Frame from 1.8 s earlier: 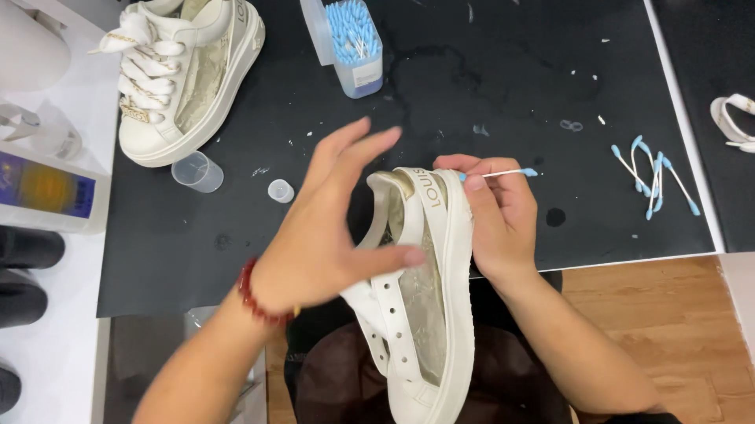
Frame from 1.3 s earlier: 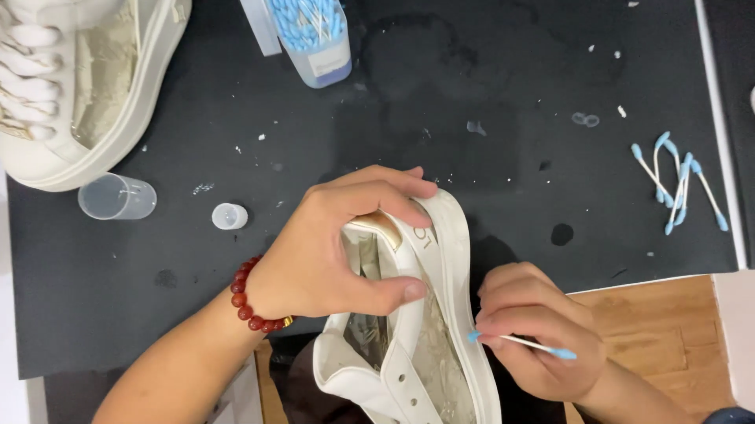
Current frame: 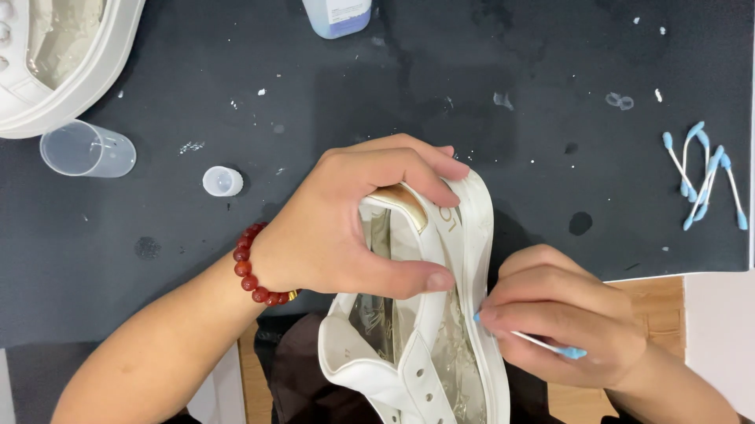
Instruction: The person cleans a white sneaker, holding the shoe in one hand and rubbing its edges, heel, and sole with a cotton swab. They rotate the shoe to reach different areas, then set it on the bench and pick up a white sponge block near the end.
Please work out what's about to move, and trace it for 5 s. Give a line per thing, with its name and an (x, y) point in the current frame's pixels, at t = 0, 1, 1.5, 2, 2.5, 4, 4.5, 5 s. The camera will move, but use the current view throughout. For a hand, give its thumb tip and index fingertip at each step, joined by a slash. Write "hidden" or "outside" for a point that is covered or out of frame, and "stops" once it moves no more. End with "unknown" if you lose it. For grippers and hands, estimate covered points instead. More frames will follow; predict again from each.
white sneaker without laces: (422, 312) (419, 326) (414, 335) (419, 333) (416, 336) (413, 338) (413, 335) (415, 332)
blue-tipped cotton swab: (528, 338) (534, 368) (532, 399) (519, 257) (514, 269) (499, 275) (547, 289) (515, 326)
left hand: (436, 283)/(436, 214) (441, 285)/(435, 219) (435, 285)/(435, 217) (439, 295)/(432, 204) (442, 295)/(431, 205) (430, 289)/(425, 203) (421, 291)/(424, 205) (418, 280)/(419, 213)
right hand: (484, 318)/(494, 305) (492, 353)/(493, 343) (493, 385)/(494, 374) (486, 252)/(488, 245) (484, 272)/(483, 263) (475, 276)/(476, 274) (505, 283)/(513, 275) (485, 308)/(488, 301)

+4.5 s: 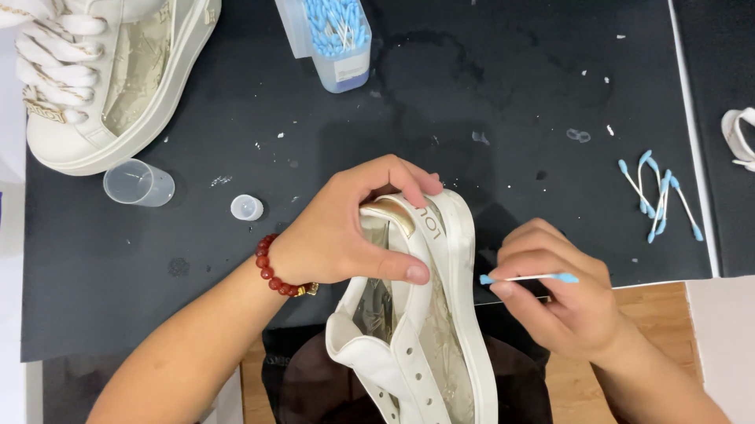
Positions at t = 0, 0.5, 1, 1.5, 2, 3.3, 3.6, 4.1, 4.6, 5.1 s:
blue-tipped cotton swab: (528, 278) (505, 314) (497, 321) (493, 285) (489, 318) (496, 314) (494, 310) (486, 294) (485, 285) (504, 262)
right hand: (494, 277)/(499, 267) (479, 302)/(480, 291) (480, 304)/(477, 288) (464, 274)/(467, 262) (466, 310)/(462, 293) (468, 323)/(470, 308) (465, 323)/(469, 314) (459, 309)/(465, 309) (454, 295)/(463, 298) (478, 272)/(481, 276)

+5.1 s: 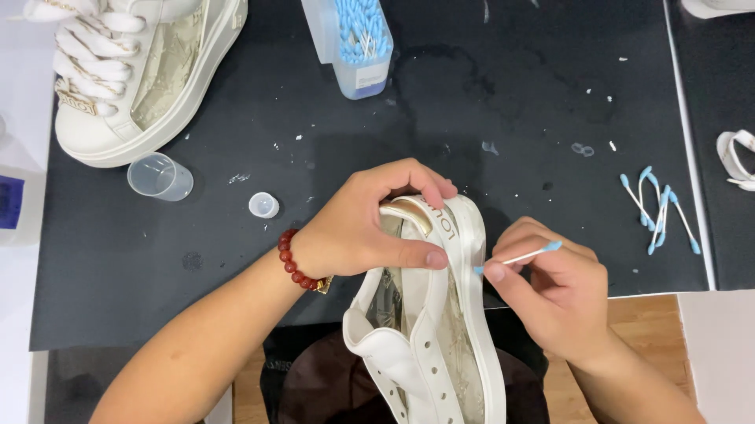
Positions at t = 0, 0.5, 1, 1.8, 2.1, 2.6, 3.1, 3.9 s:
white sneaker without laces: (427, 316) (439, 300) (445, 310) (426, 337) (428, 339) (417, 304) (416, 290) (417, 289)
blue-tipped cotton swab: (518, 258) (506, 254) (606, 226) (603, 240) (553, 218) (489, 189) (480, 190) (477, 194)
left hand: (440, 266)/(438, 210) (438, 255)/(442, 205) (437, 228)/(444, 202) (404, 221)/(429, 206) (409, 229)/(438, 217) (416, 208)/(426, 193) (413, 199)/(422, 184) (396, 202)/(423, 185)
right hand: (491, 268)/(494, 271) (489, 249)/(497, 247) (598, 227)/(576, 224) (583, 243)/(591, 241) (539, 227)/(549, 220) (474, 204)/(473, 194) (463, 211)/(465, 200) (464, 205)/(474, 199)

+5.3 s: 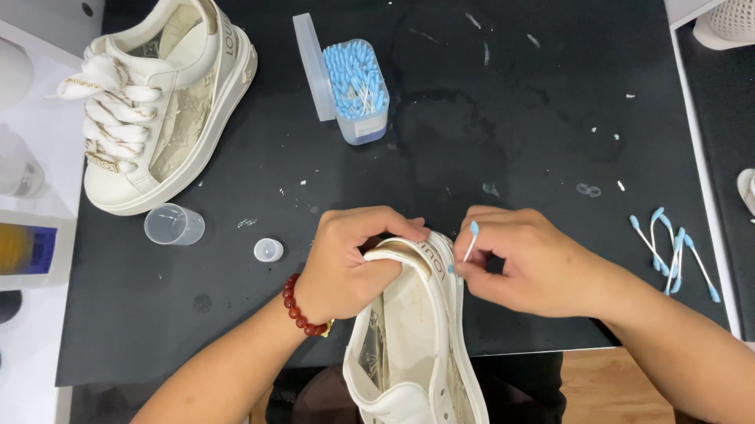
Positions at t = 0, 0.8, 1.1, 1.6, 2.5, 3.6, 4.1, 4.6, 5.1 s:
white sneaker without laces: (413, 342) (416, 342) (415, 341) (414, 341) (410, 343) (456, 347) stops
blue-tipped cotton swab: (467, 249) (468, 242) (467, 251) (469, 249) (466, 309) (531, 212) (655, 88) (673, 120) (688, 134)
left hand: (393, 254)/(419, 238) (398, 252)/(421, 238) (398, 251)/(421, 237) (395, 250)/(418, 236) (391, 249)/(414, 234) (503, 211)/(502, 193) (423, 186)/(423, 162) (418, 188)/(418, 178) (424, 189)/(422, 177)
right hand: (458, 265)/(464, 256) (460, 264)/(467, 262) (459, 275)/(466, 271) (460, 264)/(468, 260) (466, 313)/(468, 306) (529, 227)/(539, 204) (663, 92)/(672, 84) (675, 122)/(681, 119) (687, 140)/(695, 132)

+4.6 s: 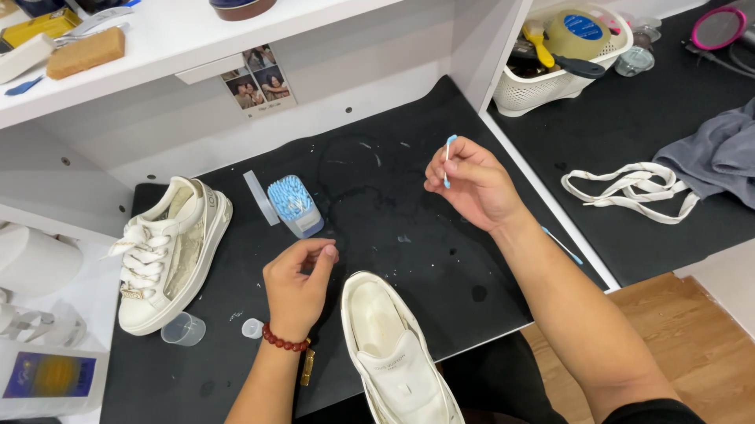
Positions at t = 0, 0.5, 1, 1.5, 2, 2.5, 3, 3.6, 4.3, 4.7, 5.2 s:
white sneaker without laces: (395, 353) (395, 353) (395, 353) (370, 361) (345, 356) (345, 359) (349, 363) (343, 362) (333, 367) (334, 358) (337, 358)
blue-tipped cotton swab: (447, 163) (460, 167) (556, 230) (434, 206) (396, 275) (400, 312) (401, 302) (397, 308) (397, 280) (387, 290) (387, 288)
left hand: (330, 246)/(330, 241) (338, 247)/(335, 240) (351, 257)/(351, 247) (344, 295)/(372, 277) (329, 298)/(355, 279) (331, 301)/(355, 281) (335, 306)/(358, 283) (347, 283)/(355, 277) (324, 288)/(339, 277) (332, 286)/(341, 273) (337, 284)/(339, 273)
right hand: (448, 163)/(451, 161) (461, 170)/(464, 165) (555, 241)/(549, 234) (442, 238)/(428, 204) (401, 283)/(397, 276) (400, 323)/(391, 311) (398, 317)/(393, 309) (392, 325)/(387, 315) (392, 293)/(387, 283) (378, 298)/(371, 286) (380, 303)/(374, 291)

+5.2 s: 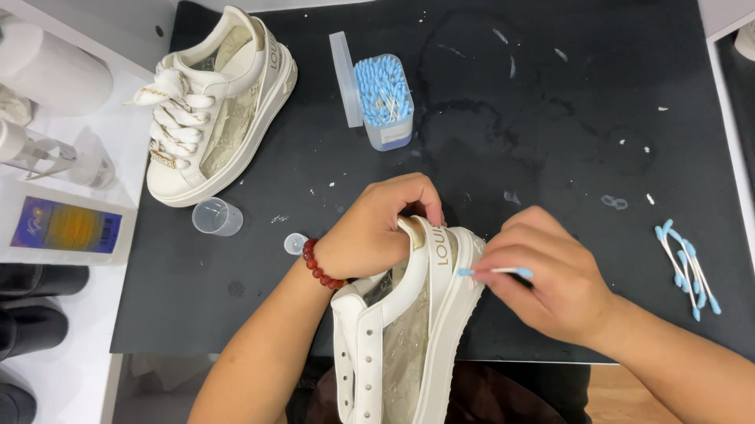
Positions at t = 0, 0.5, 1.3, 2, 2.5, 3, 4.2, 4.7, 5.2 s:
white sneaker without laces: (401, 324) (400, 329) (402, 336) stops
blue-tipped cotton swab: (495, 271) (487, 284) (491, 307) (486, 345) (482, 339) (479, 340) (477, 336) (473, 353) (471, 351)
right hand: (477, 282)/(478, 271) (469, 293)/(477, 285) (470, 311)/(480, 301) (460, 354)/(458, 335) (463, 344)/(460, 330) (464, 334)/(462, 326) (459, 324)/(451, 310) (457, 333)/(449, 320) (459, 331)/(449, 318)

